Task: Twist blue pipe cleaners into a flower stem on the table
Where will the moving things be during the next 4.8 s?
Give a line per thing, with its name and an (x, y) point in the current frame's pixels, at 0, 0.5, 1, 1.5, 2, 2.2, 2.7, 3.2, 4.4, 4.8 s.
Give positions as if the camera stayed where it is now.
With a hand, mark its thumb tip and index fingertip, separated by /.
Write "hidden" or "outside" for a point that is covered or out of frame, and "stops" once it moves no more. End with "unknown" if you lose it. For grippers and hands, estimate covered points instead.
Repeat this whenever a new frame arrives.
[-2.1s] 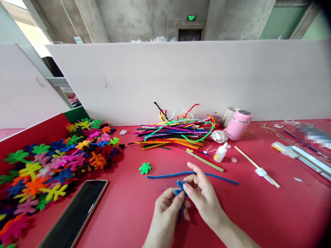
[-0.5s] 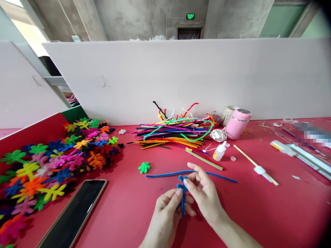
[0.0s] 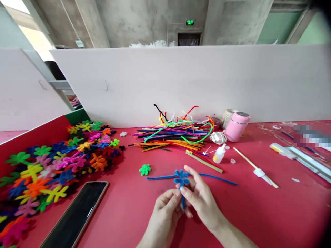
blue pipe cleaner flower: (182, 179) (181, 182) (179, 188) (179, 188) (174, 187) (172, 187) (172, 192) (172, 193) (174, 192) (177, 192)
left hand: (182, 191)/(189, 198) (181, 191)/(180, 185) (178, 190)/(181, 192) (181, 191)/(183, 194) (176, 189)/(178, 189) (173, 187)/(174, 188) (177, 191)/(177, 192) (173, 189)/(173, 198) (180, 193)/(179, 193) (179, 198)/(184, 201)
right hand: (185, 184)/(186, 167) (185, 190)/(188, 165) (184, 192)/(185, 168) (185, 190)/(185, 170) (184, 193)/(184, 170) (184, 196)/(184, 171) (186, 193)/(186, 171) (186, 197)/(180, 183) (186, 193)/(188, 173) (184, 188)/(184, 175)

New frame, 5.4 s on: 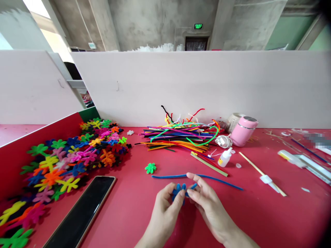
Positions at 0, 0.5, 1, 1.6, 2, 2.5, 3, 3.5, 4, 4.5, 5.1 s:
blue pipe cleaner flower: (180, 191) (173, 189) (178, 193) (180, 195) (180, 194) (181, 194) (181, 193) (187, 196) (180, 192) (175, 191) (181, 194)
left hand: (186, 192)/(185, 196) (177, 186)/(176, 191) (182, 190)/(181, 196) (186, 193)/(183, 197) (185, 194)/(182, 199) (185, 193)/(183, 198) (189, 193)/(186, 200) (191, 201)/(191, 203) (185, 195)/(183, 193) (184, 190)/(181, 195) (187, 195)/(183, 201)
right hand: (191, 188)/(190, 174) (197, 188)/(195, 171) (188, 200)/(185, 185) (190, 200)/(185, 182) (188, 200)/(186, 181) (192, 199)/(189, 178) (192, 196)/(190, 175) (192, 191)/(185, 176) (193, 186)/(188, 173) (186, 199)/(185, 185) (191, 196)/(189, 207)

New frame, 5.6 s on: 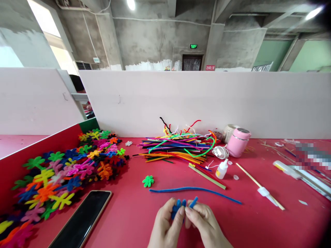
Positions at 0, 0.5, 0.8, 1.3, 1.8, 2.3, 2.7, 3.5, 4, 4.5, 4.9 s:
blue pipe cleaner flower: (179, 207) (183, 210) (180, 208) (172, 204) (176, 208) (178, 206) (180, 207) (181, 212) (181, 209) (171, 203) (171, 206)
left hand: (185, 211)/(184, 210) (186, 219)/(184, 214) (186, 211)/(183, 212) (177, 202)/(176, 206) (181, 208)/(179, 209) (185, 206)/(186, 217) (186, 207)/(186, 212) (176, 196)/(182, 213) (186, 205)/(188, 217) (177, 197)/(176, 206) (180, 204)/(179, 213)
right hand: (188, 208)/(189, 226) (190, 207)/(194, 224) (188, 205)/(188, 226) (187, 214)/(183, 201) (187, 217)/(188, 226) (187, 209)/(189, 229) (189, 209)/(193, 220) (187, 212)/(190, 231) (187, 209)/(189, 231) (194, 203)/(192, 189) (185, 217)/(184, 217)

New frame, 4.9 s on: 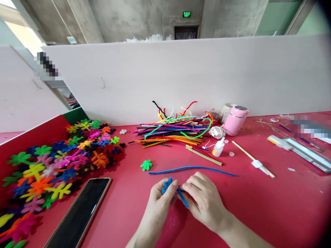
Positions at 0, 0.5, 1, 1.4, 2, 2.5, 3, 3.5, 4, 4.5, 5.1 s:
left hand: (177, 183)/(176, 191) (182, 183)/(180, 193) (181, 184)/(180, 192) (173, 179)/(172, 189) (178, 183)/(177, 190) (180, 184)/(179, 193) (181, 185)/(180, 194) (169, 178)/(171, 185) (176, 182)/(174, 191) (179, 182)/(179, 192) (179, 183)/(178, 193)
right hand: (182, 194)/(181, 194) (185, 190)/(187, 200) (185, 189)/(187, 194) (189, 182)/(183, 175) (181, 195)/(185, 197) (183, 191)/(186, 205) (185, 186)/(191, 203) (190, 179)/(182, 180) (180, 194)/(180, 191) (181, 190)/(183, 206) (182, 186)/(184, 200)

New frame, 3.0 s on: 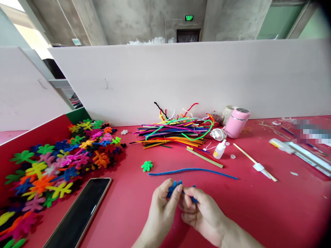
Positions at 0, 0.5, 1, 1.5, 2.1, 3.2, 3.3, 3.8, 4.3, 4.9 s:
blue pipe cleaner flower: (175, 189) (164, 185) (168, 188) (171, 187) (172, 188) (167, 187) (168, 187) (171, 186) (173, 187) (163, 186)
left hand: (182, 186)/(180, 196) (170, 179)/(171, 186) (177, 184)/(175, 192) (180, 183)/(180, 193) (180, 185)/(179, 195) (176, 184)/(175, 192) (177, 184)/(176, 193) (179, 183)/(179, 194) (180, 184)/(180, 194) (172, 180)/(169, 191)
right hand: (185, 188)/(192, 205) (191, 181)/(183, 182) (180, 196)/(181, 192) (181, 192)/(183, 209) (183, 188)/(185, 202) (181, 197)/(184, 202) (182, 197)/(186, 203) (183, 189)/(184, 209) (186, 189)/(192, 203) (185, 192)/(178, 176)

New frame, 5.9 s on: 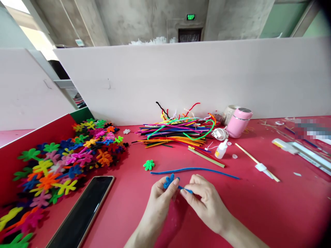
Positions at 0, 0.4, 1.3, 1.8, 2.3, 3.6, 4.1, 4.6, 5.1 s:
left hand: (178, 181)/(177, 188) (182, 182)/(180, 192) (176, 181)/(174, 190) (180, 183)/(177, 189) (181, 184)/(179, 195) (176, 180)/(175, 188) (176, 179)/(176, 189) (177, 181)/(177, 186) (175, 180)/(178, 187)
right hand: (184, 191)/(187, 204) (187, 188)/(188, 193) (185, 194)/(180, 186) (185, 190)/(190, 204) (188, 186)/(195, 195) (184, 191)/(185, 206) (184, 188)/(183, 200) (180, 193)/(178, 207) (180, 193)/(176, 208)

